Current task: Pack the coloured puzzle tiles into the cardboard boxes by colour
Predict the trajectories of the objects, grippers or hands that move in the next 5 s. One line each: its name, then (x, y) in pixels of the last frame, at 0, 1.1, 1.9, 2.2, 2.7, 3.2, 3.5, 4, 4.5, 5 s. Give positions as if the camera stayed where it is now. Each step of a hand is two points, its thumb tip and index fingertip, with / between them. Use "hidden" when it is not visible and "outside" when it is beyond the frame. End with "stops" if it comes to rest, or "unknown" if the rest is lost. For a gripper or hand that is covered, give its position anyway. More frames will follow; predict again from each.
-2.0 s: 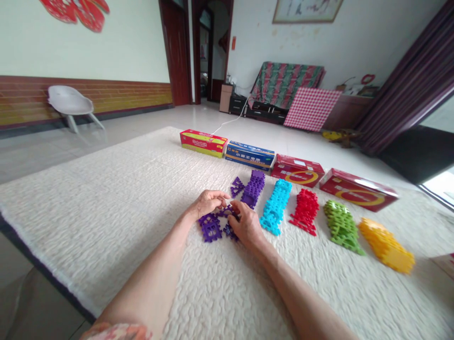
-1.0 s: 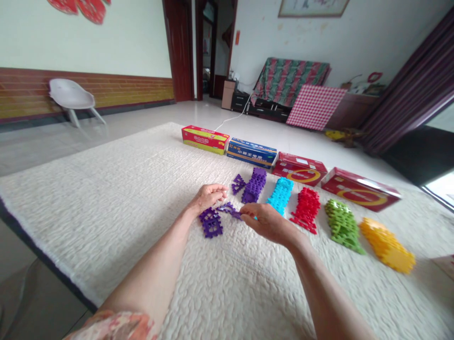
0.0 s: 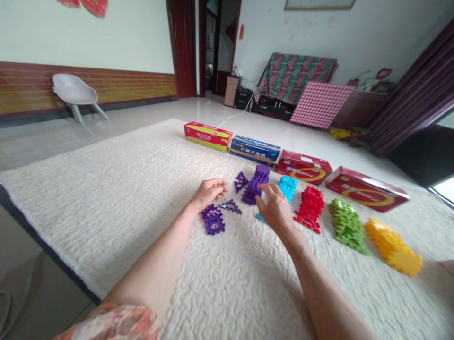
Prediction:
purple square puzzle tile: (214, 224) (239, 200) (249, 198) (251, 198) (251, 198) (251, 198) (251, 198) hidden hidden hidden
purple square puzzle tile: (211, 214) (211, 214) (211, 214) (211, 214) (211, 214) (216, 211) (229, 207) (249, 199) stops
left hand: (224, 189)/(228, 185) (221, 185)/(223, 180) stops
right hand: (259, 196)/(255, 188) (244, 202)/(239, 196) (256, 199)/(252, 192) (244, 203)/(238, 199) (222, 225)/(215, 225) (225, 219)/(219, 220) (234, 206)/(229, 205) (257, 196)/(250, 191) (253, 200)/(246, 195) (255, 200)/(248, 193)

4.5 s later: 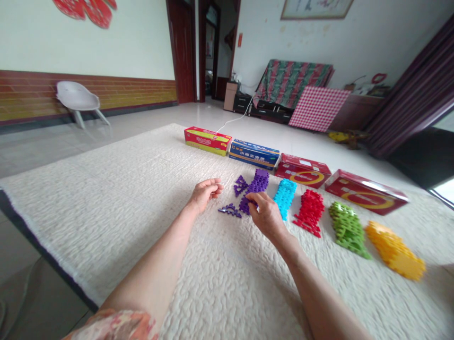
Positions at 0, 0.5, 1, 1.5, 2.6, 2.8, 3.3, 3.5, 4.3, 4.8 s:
purple triangular puzzle tile: (230, 211) (230, 211) (230, 211) (230, 211) (228, 214) (229, 214) (235, 208) (241, 204) (242, 208) (246, 211)
right hand: (253, 204)/(245, 199) (254, 204)/(247, 197) (254, 203)/(246, 198) (249, 202)/(244, 197) (231, 221)/(226, 212) (232, 219)/(226, 206) (240, 210)/(236, 205) (247, 206)/(242, 203) (247, 203)/(243, 200) (277, 209)/(272, 206)

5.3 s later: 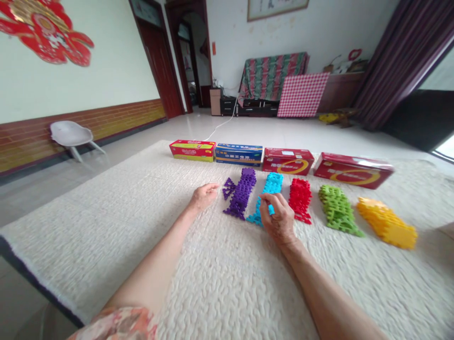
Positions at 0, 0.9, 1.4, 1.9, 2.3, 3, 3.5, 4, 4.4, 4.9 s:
purple triangular puzzle tile: (229, 187) (226, 189) (210, 207) (210, 215) (210, 215) (202, 213) (225, 209) (226, 213) stops
purple triangular puzzle tile: (229, 189) (227, 190) (210, 209) (210, 220) stops
left hand: (218, 196)/(220, 188) (222, 191)/(227, 189) (206, 206)/(208, 208) (208, 194)/(204, 202) (201, 189)/(204, 187) stops
right hand: (264, 201)/(259, 199) (260, 203)/(255, 201) (258, 204)/(254, 202) (256, 205)/(251, 202) (248, 211)/(242, 209) (206, 220)/(203, 219) (231, 210)/(228, 207) (235, 215)/(231, 210) stops

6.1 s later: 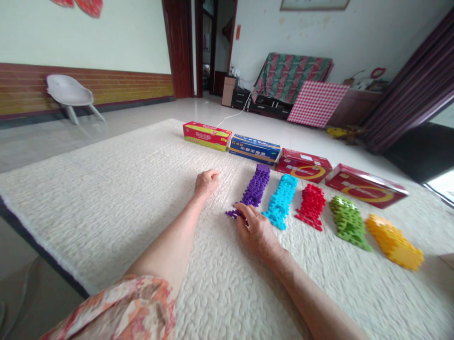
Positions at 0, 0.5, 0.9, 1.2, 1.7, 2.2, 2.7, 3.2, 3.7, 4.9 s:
purple triangular puzzle tile: (234, 214) (239, 209) (242, 208) stops
left hand: (215, 177)/(219, 175) (215, 177)/(218, 175) (215, 177)/(219, 175) (215, 177)/(219, 175) (214, 178)/(218, 175) (214, 177)/(216, 174) (214, 178)/(217, 175) (215, 190)/(222, 187) (217, 190)/(223, 189) (213, 142)/(215, 133)
right hand: (241, 218)/(234, 208) (244, 213)/(239, 205) (248, 212)/(243, 204) (247, 211)/(247, 198) (250, 208)/(246, 199) (258, 211)/(251, 202) (282, 234)/(273, 224) (279, 236)/(269, 230) (282, 237)/(272, 232) (269, 209)/(262, 200)

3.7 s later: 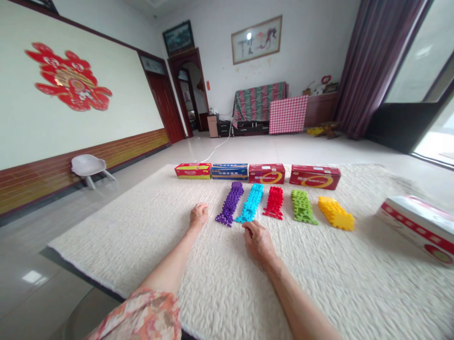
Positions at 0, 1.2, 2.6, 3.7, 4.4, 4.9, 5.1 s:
red and yellow-green cardboard box: (194, 171) (194, 171) (183, 218) stops
left hand: (204, 210)/(209, 209) (198, 176)/(198, 168) (185, 225)/(189, 228) (177, 225)/(193, 205) (181, 225)/(194, 204) unknown
right hand: (248, 230)/(242, 229) (234, 212)/(227, 207) (202, 219)/(201, 213) (197, 228)/(200, 212) stops

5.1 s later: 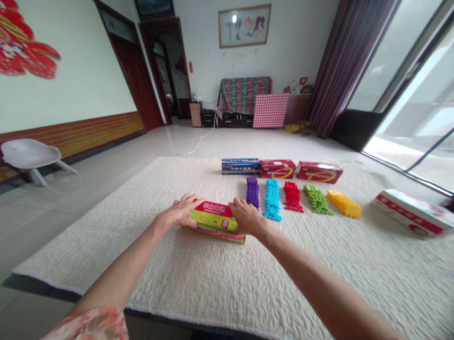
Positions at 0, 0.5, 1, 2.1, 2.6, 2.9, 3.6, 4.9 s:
red and yellow-green cardboard box: (214, 220) (215, 221) (214, 220) (217, 215) (214, 208) (214, 197) stops
left hand: (194, 225)/(205, 203) (194, 223)/(206, 201) (194, 222)/(205, 201) (197, 188)/(194, 182) (196, 183)/(196, 185) (193, 178)/(192, 181) (213, 191)/(217, 183) (212, 189)/(218, 183)
right hand: (234, 231)/(232, 211) (236, 228)/(229, 213) (236, 224)/(231, 214) (249, 202)/(246, 192) (247, 197)/(247, 188) (242, 195)/(243, 185) (242, 203)/(239, 195) (239, 206)/(239, 205)

